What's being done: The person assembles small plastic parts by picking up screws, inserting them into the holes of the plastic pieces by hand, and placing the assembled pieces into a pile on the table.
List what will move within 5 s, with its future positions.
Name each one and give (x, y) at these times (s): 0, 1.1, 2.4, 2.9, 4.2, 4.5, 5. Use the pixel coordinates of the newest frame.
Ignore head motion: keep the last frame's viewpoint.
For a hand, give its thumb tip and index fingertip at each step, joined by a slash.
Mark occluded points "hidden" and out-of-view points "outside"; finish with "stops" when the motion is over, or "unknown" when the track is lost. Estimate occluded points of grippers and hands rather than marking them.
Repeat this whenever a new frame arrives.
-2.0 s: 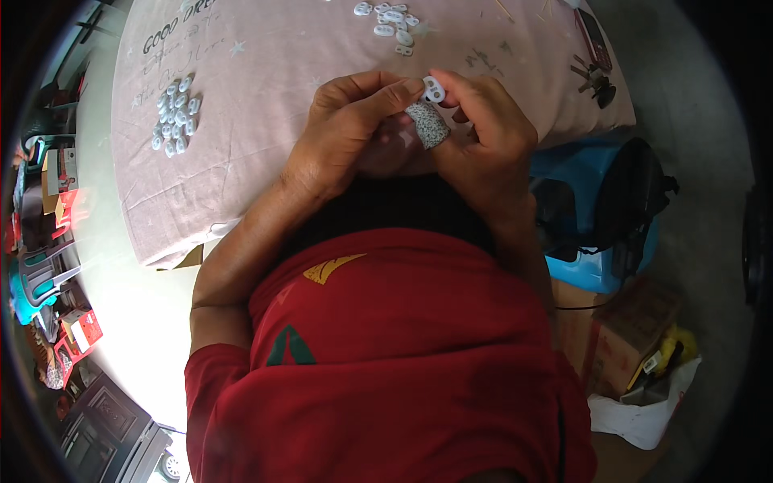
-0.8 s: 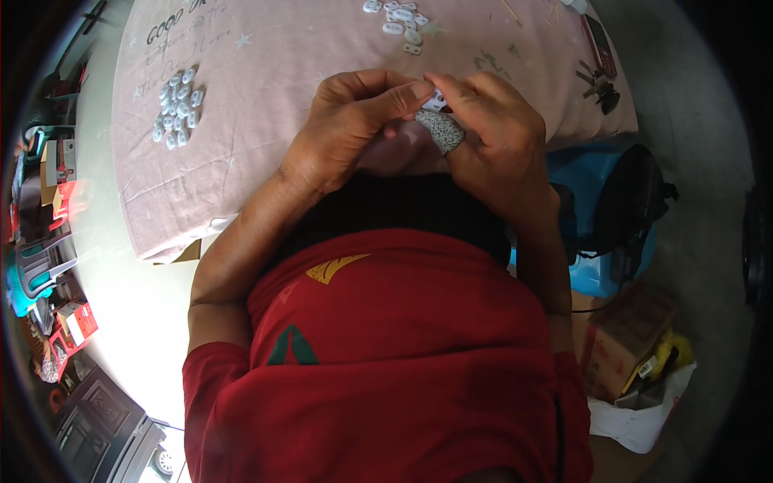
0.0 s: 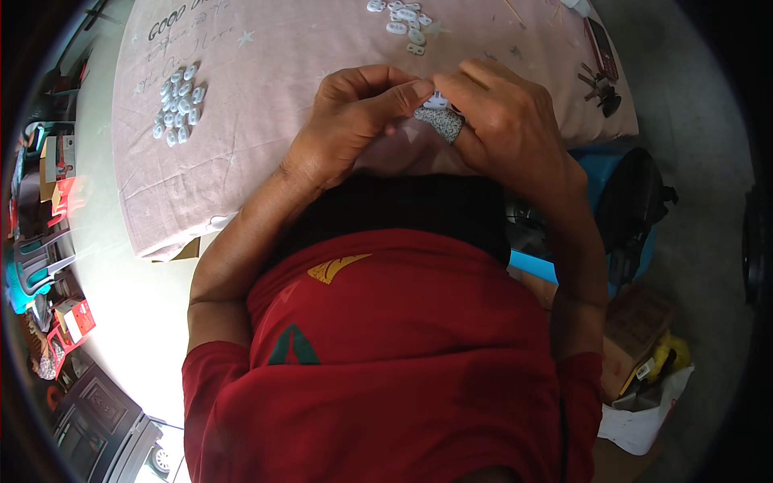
small white plastic insert: hidden hidden hidden hidden (432, 66) (448, 85) (455, 95)
left hand: (425, 88)/(428, 94) (427, 94)/(433, 93) (230, 64)/(227, 47) (415, 52)/(414, 43) (423, 66)/(435, 60) (435, 83)/(444, 77) (444, 94)/(452, 86)
right hand: (455, 104)/(452, 84) (472, 96)/(471, 94) (513, 75)/(506, 55) (520, 81)/(510, 60) (483, 110)/(474, 86) (475, 115)/(467, 91) (477, 118)/(472, 95)

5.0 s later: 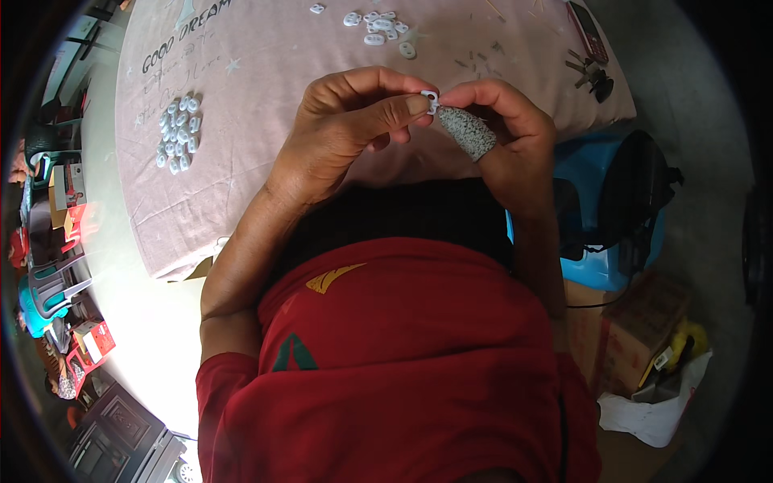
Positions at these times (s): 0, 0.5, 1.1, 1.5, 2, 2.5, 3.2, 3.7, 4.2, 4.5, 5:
small white plastic insert: (430, 101) (430, 102) (429, 108) (429, 120) (427, 110) (428, 115) (425, 116) (420, 120) (409, 130) stops
tiny metal screw: (437, 107) (439, 107) (438, 110) (437, 111) (436, 113) (438, 119) (435, 121) (429, 127) (422, 129) (419, 130) (413, 132)
left hand: (418, 102)/(427, 93) (417, 105)/(428, 96) (420, 113)/(429, 103) (424, 124)/(428, 122) (421, 110)/(431, 105) (419, 120)/(430, 99) (421, 122)/(428, 105) (415, 124)/(424, 109) (405, 131)/(414, 120) stops
right hand: (457, 121)/(448, 99) (454, 119)/(451, 94) (453, 128)/(448, 103) (448, 134)/(446, 114) (460, 127)/(450, 105) (456, 131)/(453, 113) (457, 134)/(451, 117) (451, 138)/(445, 123) (439, 143)/(426, 128) (436, 140)/(420, 123) (434, 138)/(428, 125)

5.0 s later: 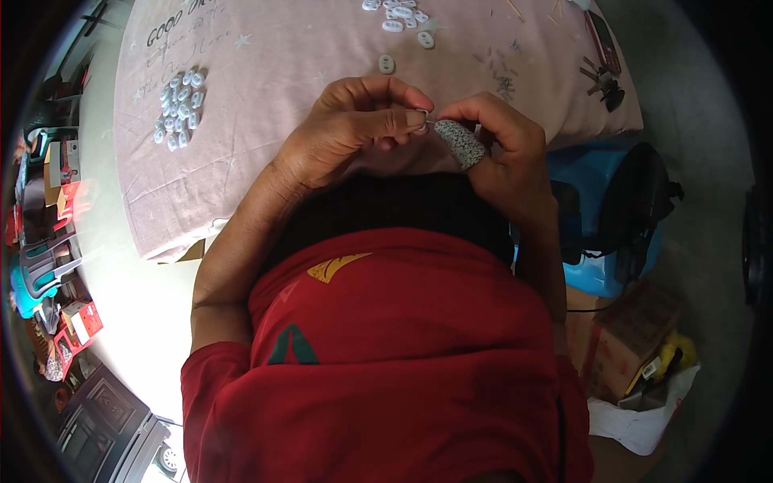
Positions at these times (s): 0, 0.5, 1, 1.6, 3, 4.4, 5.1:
small white plastic insert: (424, 118) (424, 122) (421, 125) (418, 123) (397, 94) (399, 92) (417, 89)
white oval plastic shell: (386, 64) (386, 64) (386, 64) (386, 64) (438, 99) (421, 97) (425, 92)
tiny metal screw: (431, 122) (429, 130) (428, 131) hidden (407, 96) hidden hidden
left hand: (418, 120)/(426, 109) (420, 126)/(425, 115) (414, 129)/(425, 117) (407, 129)/(420, 114) (383, 94)/(396, 79) (384, 92)/(398, 75) (397, 89)/(407, 71)
right hand: (452, 130)/(448, 116) (446, 142)/(444, 129) (457, 142)/(449, 130) (439, 137)/(434, 125) (441, 109)/(432, 81) (435, 120)/(428, 85) (448, 117)/(436, 87)

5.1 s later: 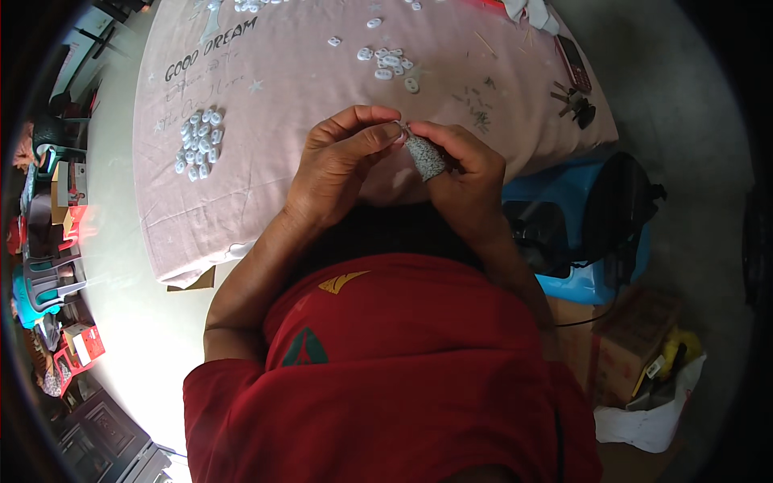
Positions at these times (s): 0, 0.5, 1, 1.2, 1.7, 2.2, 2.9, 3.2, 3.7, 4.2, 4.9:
small white plastic insert: (400, 128) (403, 126) (408, 124) (406, 130) (406, 134) (406, 134) (410, 138) (410, 138) (409, 141) (406, 138) hidden
white oval plastic shell: (407, 130) (411, 130) (435, 124) (438, 126) (426, 131) (421, 132) (421, 134) (421, 135) (418, 139) (414, 135) (422, 140)
left hand: (384, 129)/(392, 114) (390, 129)/(395, 116) (399, 129)/(403, 116) (395, 130)/(399, 116) (402, 136)/(405, 122) (401, 139)/(406, 125) (401, 142)/(405, 127) (399, 143)/(403, 132) (399, 144)/(402, 136) (399, 142)/(404, 135) (404, 142)/(409, 143)
right hand: (428, 150)/(416, 125) (427, 154)/(420, 123) (445, 140)/(442, 119) (451, 137)/(441, 119) (436, 140)/(431, 124) (432, 144)/(428, 126) (435, 148)/(427, 129) (435, 148)/(427, 128) (430, 152)/(422, 132) (429, 150)/(419, 131) (419, 159)/(427, 134)

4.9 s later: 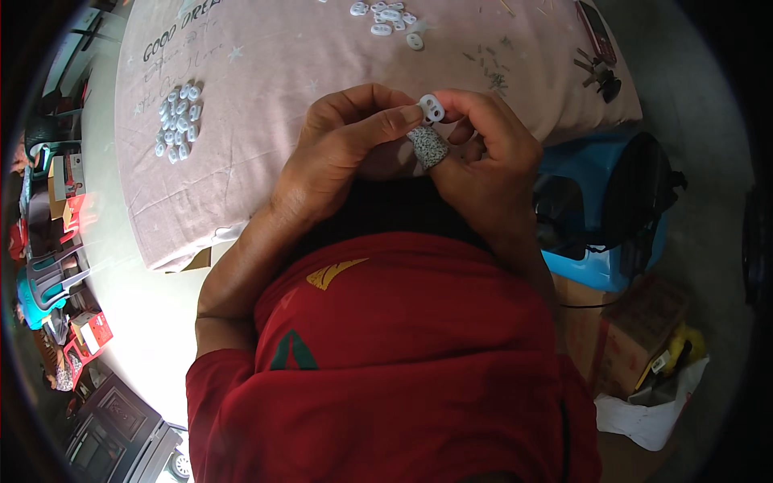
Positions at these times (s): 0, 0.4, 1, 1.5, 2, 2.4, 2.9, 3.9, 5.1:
white oval plastic shell: (431, 107) (425, 115) (422, 123) (424, 112) (419, 109) (416, 106) (414, 103) (414, 90) hidden
left hand: (409, 109)/(415, 110) (408, 108)/(415, 112) (409, 112)/(415, 117) (408, 104)/(419, 108) (405, 96)/(415, 104) (401, 94)/(412, 99) (399, 96)/(409, 101) (390, 87)/(405, 89) (391, 49)/(397, 34)
right hand: (427, 129)/(437, 100) (426, 130)/(431, 92) (441, 131)/(425, 97) (440, 125)/(422, 81) (430, 109)/(445, 98) (428, 107)/(443, 98) (425, 102)/(434, 98) (421, 109)/(419, 71) (504, 58)/(501, 42)

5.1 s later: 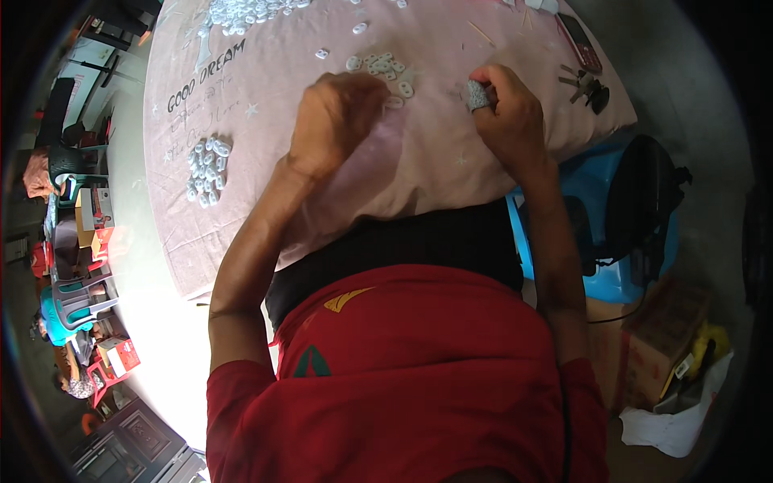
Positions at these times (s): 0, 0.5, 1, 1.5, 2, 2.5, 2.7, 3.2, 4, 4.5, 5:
small white plastic insert: hidden hidden (399, 63) (431, 116) (409, 117) (405, 114) (407, 115) (411, 119) (412, 118) (414, 119) (417, 129)
left hand: (383, 99)/(386, 85) (383, 71)/(382, 62) (395, 70)/(394, 65) (418, 115)/(424, 108) (400, 117)/(406, 109) (396, 115)/(403, 106) (397, 119)/(404, 109) (401, 122)/(409, 113) (402, 122)/(412, 110) (405, 123)/(415, 111) (411, 129)/(421, 124)
right hand: (486, 91)/(480, 76) (488, 98)/(477, 78) (496, 89)/(484, 74) (460, 116)/(450, 102) (498, 102)/(492, 88) (469, 96)/(459, 80) (464, 93)/(460, 82) (467, 113)/(450, 99) (506, 104)/(482, 80) (480, 111)/(470, 93) (445, 142)/(438, 129)

